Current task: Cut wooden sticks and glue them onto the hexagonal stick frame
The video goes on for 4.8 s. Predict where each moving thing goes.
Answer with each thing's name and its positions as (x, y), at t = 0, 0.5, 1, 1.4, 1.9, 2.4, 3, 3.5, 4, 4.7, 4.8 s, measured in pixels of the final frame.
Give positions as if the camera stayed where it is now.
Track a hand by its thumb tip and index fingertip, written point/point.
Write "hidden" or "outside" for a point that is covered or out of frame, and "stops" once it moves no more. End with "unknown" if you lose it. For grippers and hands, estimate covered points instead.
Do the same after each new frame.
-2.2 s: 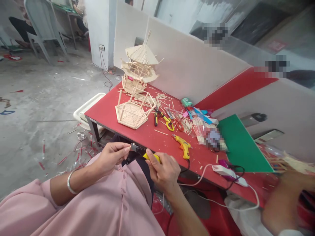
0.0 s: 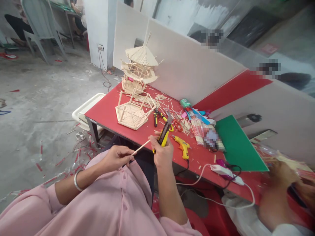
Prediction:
yellow utility knife: (164, 136) (156, 135) (149, 151) (147, 152) (148, 152) (177, 120) (174, 120) stops
thin wooden stick: (141, 147) (138, 147) (134, 141) (132, 141) (133, 141) (142, 136) (144, 123) (140, 116) (137, 113) stops
left hand: (136, 157)/(138, 157) (139, 152)/(140, 153) (138, 141)/(137, 143) (137, 141)/(135, 146) (138, 141)/(135, 145) (144, 137)/(147, 137) (137, 119)/(136, 117) (137, 111)/(136, 119) (135, 105)/(134, 113) stops
right hand: (150, 136)/(154, 134) (143, 138)/(147, 135) (148, 154)/(148, 144) (146, 155)/(147, 144) (150, 153)/(151, 142) (176, 121)/(177, 120) (145, 121)/(141, 126) (144, 116)/(139, 121) (142, 117)/(142, 120) (140, 117)/(143, 117) (140, 117)/(143, 117)

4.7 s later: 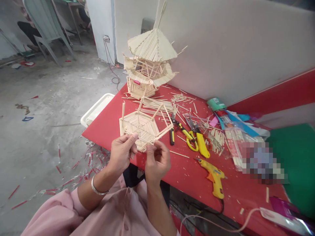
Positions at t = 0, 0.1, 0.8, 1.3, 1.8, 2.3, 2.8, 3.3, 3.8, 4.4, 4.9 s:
thin wooden stick: (143, 140) (143, 140) (142, 140) (142, 141) (145, 147) (141, 141) stops
left hand: (139, 133)/(136, 142) (139, 133)/(136, 143) (138, 132)/(134, 144) (137, 137)/(133, 148) (135, 154)/(135, 158) (139, 135)/(138, 143) (139, 134)/(138, 141) (139, 133)/(135, 145) stops
right hand: (149, 145)/(153, 142) (149, 145)/(153, 142) (150, 144)/(152, 139) (150, 150)/(152, 144) (149, 150)/(146, 147) (147, 144)/(143, 145) (150, 143)/(149, 145) (150, 143)/(150, 146) (150, 144)/(153, 144) (148, 144)/(154, 138) (150, 144)/(153, 138)

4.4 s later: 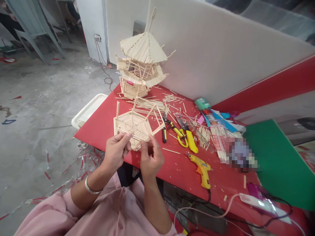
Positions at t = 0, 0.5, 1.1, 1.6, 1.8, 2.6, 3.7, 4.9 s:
yellow utility knife: (190, 138) (190, 138) (190, 138) (190, 138) (190, 138) (190, 138) (215, 137) (167, 205)
thin wooden stick: (138, 138) (137, 138) (137, 138) (137, 138) (137, 138) (138, 159) (143, 172) (138, 189)
left hand: (133, 133)/(130, 144) (133, 132)/(130, 143) (133, 132)/(130, 142) (132, 132)/(130, 142) (131, 131)/(132, 138) (138, 152)/(137, 156) (151, 165)/(150, 161) (148, 193)/(146, 185)
right hand: (143, 142)/(148, 137) (144, 142)/(146, 136) (144, 142)/(146, 136) (144, 142)/(146, 136) (144, 142)/(146, 136) (167, 147)/(163, 141) (206, 137)/(207, 134) (165, 204)/(167, 182)

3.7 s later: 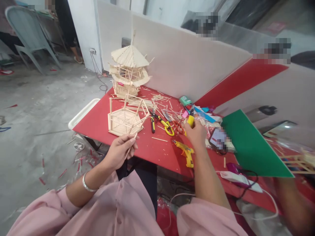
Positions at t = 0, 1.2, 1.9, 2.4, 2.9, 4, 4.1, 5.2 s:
yellow utility knife: (191, 121) (148, 158) (170, 148) (146, 169) (144, 169) (142, 171) (142, 170) (186, 132)
thin wooden stick: (131, 146) (126, 153) (125, 166) (124, 163) (122, 165) (119, 166) stops
left hand: (137, 138)/(137, 139) (133, 152)/(133, 152) (128, 166)/(129, 166) (130, 166)/(131, 164) (130, 168)/(130, 169) (124, 170)/(128, 166) (124, 171)/(128, 167) (126, 157)/(126, 155)
right hand: (185, 123)/(187, 122) (148, 165)/(150, 150) (171, 156)/(174, 143) (149, 176)/(146, 160) (147, 176)/(144, 161) (144, 178)/(141, 163) (144, 178)/(141, 163) (185, 132)/(187, 130)

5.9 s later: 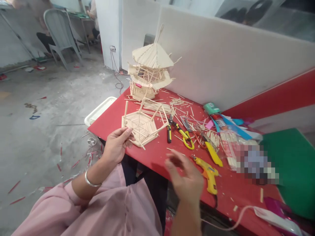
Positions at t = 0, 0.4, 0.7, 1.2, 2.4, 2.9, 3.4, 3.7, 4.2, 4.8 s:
thin wooden stick: (136, 140) (139, 133) (140, 132) (140, 131) stops
right hand: (171, 157)/(175, 148) (146, 143)/(144, 140) (147, 140)/(147, 137) (148, 137)/(150, 131) (148, 137)/(149, 133) (149, 137)/(149, 133) (149, 137)/(149, 133) (149, 137)/(149, 134) (152, 138)/(154, 131) (210, 181)/(214, 178)

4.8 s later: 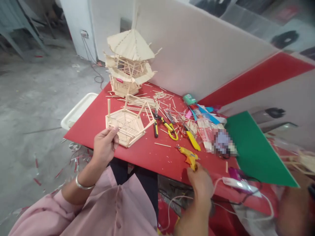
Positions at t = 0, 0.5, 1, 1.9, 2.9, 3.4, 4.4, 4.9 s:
thin wooden stick: (125, 132) (123, 133) (122, 133) (120, 133) (119, 132) (119, 132) (118, 132) (116, 130)
yellow hot glue gun: (190, 156) (199, 152) (134, 115) (121, 116) (140, 122) (155, 136) (153, 136) (179, 146)
left hand: (119, 127)/(117, 136) (117, 126)/(116, 135) (115, 126)/(116, 135) (113, 126)/(117, 135) (113, 125)/(113, 137) stops
right hand: (191, 166)/(194, 162) (191, 161)/(195, 159) (136, 125)/(146, 123) (134, 121)/(135, 115) (148, 130)/(150, 122) (160, 140)/(163, 138) (160, 141)/(161, 139) (175, 150)/(183, 153)

